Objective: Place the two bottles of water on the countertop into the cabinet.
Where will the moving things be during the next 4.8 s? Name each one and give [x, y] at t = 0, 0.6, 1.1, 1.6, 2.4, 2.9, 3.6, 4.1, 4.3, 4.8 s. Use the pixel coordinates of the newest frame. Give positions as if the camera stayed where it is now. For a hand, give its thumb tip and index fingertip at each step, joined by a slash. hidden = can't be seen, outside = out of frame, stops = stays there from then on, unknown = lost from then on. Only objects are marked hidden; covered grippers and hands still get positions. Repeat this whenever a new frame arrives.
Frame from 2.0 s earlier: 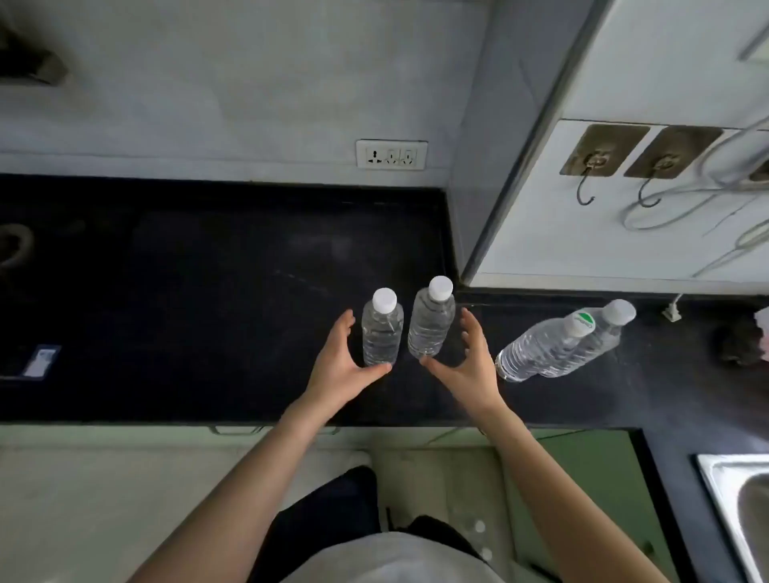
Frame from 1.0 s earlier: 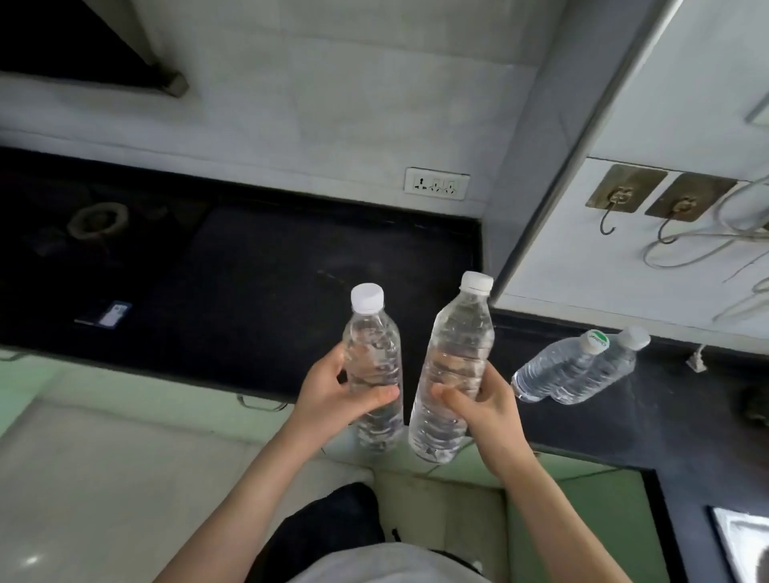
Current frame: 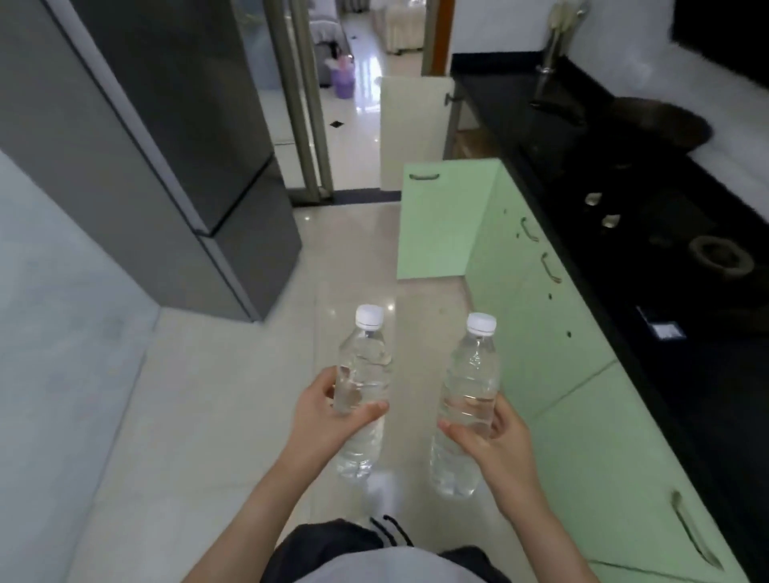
clear water bottle with white cap: [362, 392] [329, 190] [296, 117] [296, 49] [385, 21] [420, 89] [444, 184] [452, 193] [453, 198] [449, 190]
clear water bottle with white cap: [467, 406] [397, 198] [350, 135] [344, 72] [414, 61] [429, 120] [454, 207] [462, 221] stops
left hand: [388, 407]/[360, 394] [345, 210]/[330, 217] [312, 141]/[299, 146] [309, 82]/[302, 81] [389, 56]/[389, 56] [420, 120]/[422, 119] [451, 202]/[450, 201] [459, 211]/[456, 210] [460, 214]/[460, 210] [451, 211]/[457, 207]
right hand: [440, 430]/[459, 402] [386, 217]/[394, 202] [343, 151]/[349, 141] [335, 84]/[344, 77] [404, 70]/[415, 67] [422, 126]/[431, 128] [450, 207]/[455, 208] [458, 219]/[462, 225] [457, 218]/[463, 227] [452, 220]/[462, 220]

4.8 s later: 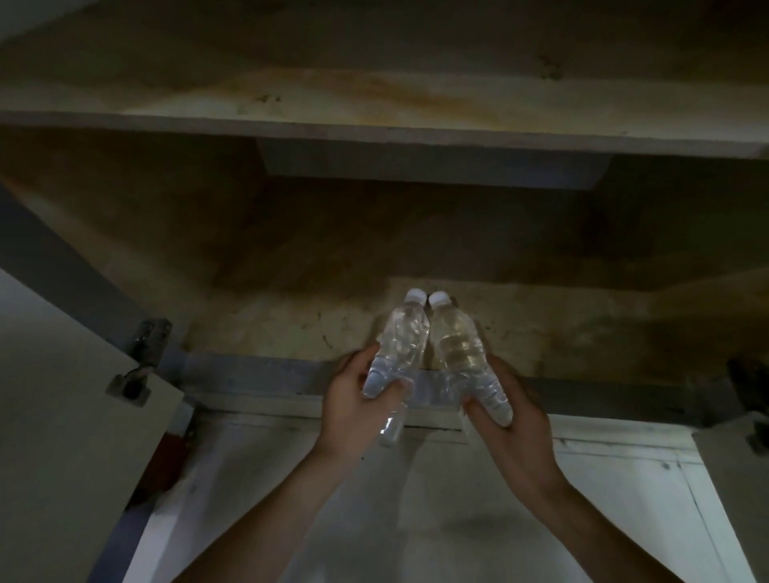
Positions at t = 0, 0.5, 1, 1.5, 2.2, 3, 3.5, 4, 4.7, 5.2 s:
clear water bottle with white cap: [399, 358] [396, 308] [399, 296] [514, 30] [514, 30] [514, 30] hidden hidden hidden hidden
clear water bottle with white cap: [464, 361] [445, 316] [443, 303] [482, 270] [482, 270] [482, 270] hidden hidden hidden hidden
left hand: [406, 383]/[398, 349] [415, 322]/[399, 297] [418, 307]/[399, 287] [437, 408]/[424, 371] unknown
right hand: [463, 398]/[480, 355] [436, 339]/[460, 303] [447, 314]/[460, 293] [511, 390]/[517, 364] unknown

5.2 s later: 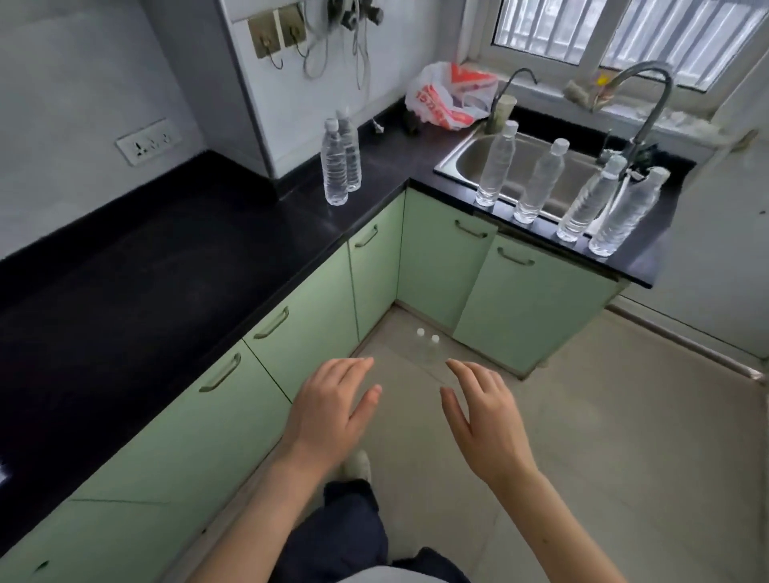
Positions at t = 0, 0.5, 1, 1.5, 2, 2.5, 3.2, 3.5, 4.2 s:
clear water bottle with green-and-white cap: [334, 165] [334, 165] [334, 165] [334, 165] [332, 166] [309, 164] [282, 272] [277, 416] outside
clear water bottle with white cap: [350, 153] [350, 153] [350, 153] [350, 153] [347, 157] [334, 153] [280, 239] [252, 354] outside
left hand: [376, 383]/[371, 364] [324, 224]/[320, 223] [323, 187]/[316, 192] [345, 170]/[308, 160] [350, 173]/[329, 166] [330, 169]/[314, 170] [293, 264]/[286, 271] [288, 397]/[278, 410] outside
right hand: [447, 388]/[451, 367] [381, 226]/[386, 221] [372, 178]/[372, 171] [356, 154]/[360, 126] [350, 170]/[343, 152] [344, 166]/[335, 153] [307, 246]/[291, 239] [292, 357]/[268, 354] outside

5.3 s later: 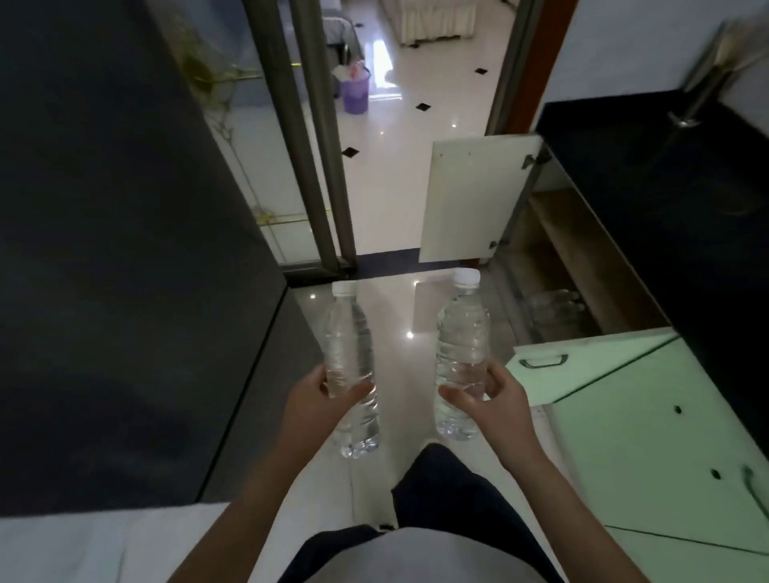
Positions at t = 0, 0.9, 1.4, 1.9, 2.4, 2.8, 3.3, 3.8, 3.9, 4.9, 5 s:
clear water bottle with green-and-white cap: [351, 370] [478, 146] [523, 166] [508, 247] [514, 282] [517, 285] [519, 286] [521, 284] [523, 284] [538, 283] [539, 282]
clear water bottle with white cap: [461, 355] [534, 184] [553, 207] [528, 281] [529, 311] [535, 325] [540, 322] [540, 320] [541, 320] [556, 317] [556, 318]
left hand: [372, 386]/[356, 379] [481, 170]/[481, 167] [518, 186]/[517, 186] [505, 260]/[505, 258] [514, 291]/[512, 290] [521, 292]/[515, 293] [523, 293]/[514, 290] [517, 294]/[520, 289] [520, 292]/[524, 286] [537, 291]/[541, 285] [538, 291]/[541, 285]
right hand: [443, 392]/[458, 371] [511, 198]/[529, 194] [527, 212]/[546, 216] [509, 284]/[523, 285] [513, 312]/[525, 314] [525, 322]/[531, 328] [531, 323]/[532, 325] [530, 323]/[540, 323] [533, 321]/[543, 321] [548, 319]/[557, 318] [549, 320]/[558, 318]

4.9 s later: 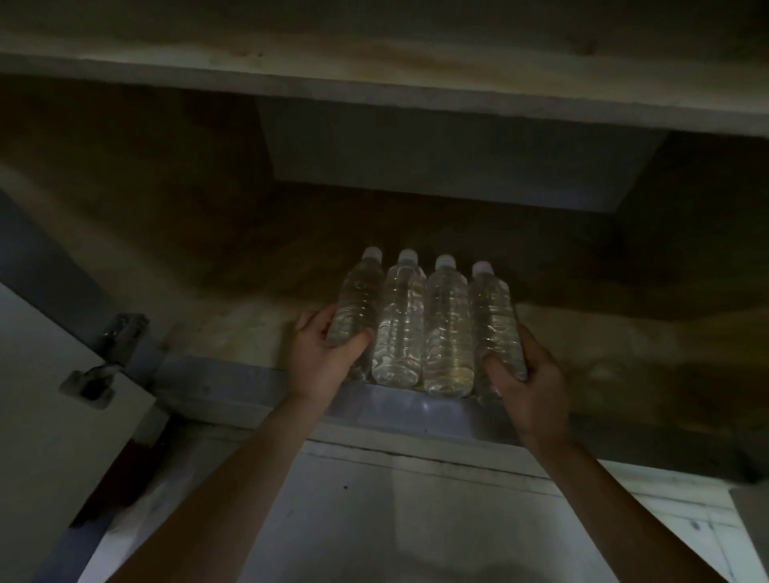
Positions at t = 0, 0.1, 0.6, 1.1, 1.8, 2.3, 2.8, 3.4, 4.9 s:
left hand: [371, 329]/[354, 309] [374, 327]/[356, 309] [369, 341]/[349, 313] [355, 438]/[349, 399] unknown
right hand: [484, 353]/[497, 326] [485, 352]/[495, 325] [490, 357]/[503, 329] [509, 464]/[524, 424] unknown

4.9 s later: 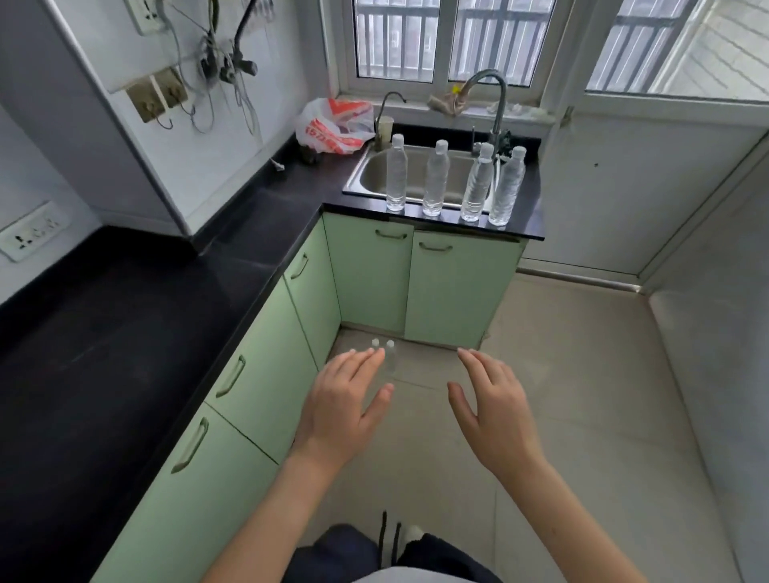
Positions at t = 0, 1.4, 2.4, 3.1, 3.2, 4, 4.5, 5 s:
clear ribbed water bottle with white cap: [396, 174] [396, 174] [392, 171] [345, 192] [341, 203] [354, 258] [399, 424] outside
clear ribbed water bottle with white cap: [435, 179] [435, 179] [433, 177] [393, 185] [388, 191] [376, 219] [377, 350] outside
left hand: [387, 382]/[380, 354] [397, 187]/[376, 172] [402, 182]/[390, 179] [351, 200]/[348, 204] [348, 209]/[344, 215] [366, 244]/[347, 278] [408, 416]/[408, 428] outside
right hand: [455, 382]/[462, 355] [423, 189]/[452, 176] [419, 187]/[429, 181] [384, 194]/[391, 192] [380, 200]/[387, 199] [380, 231]/[378, 228] [395, 364]/[381, 353] outside

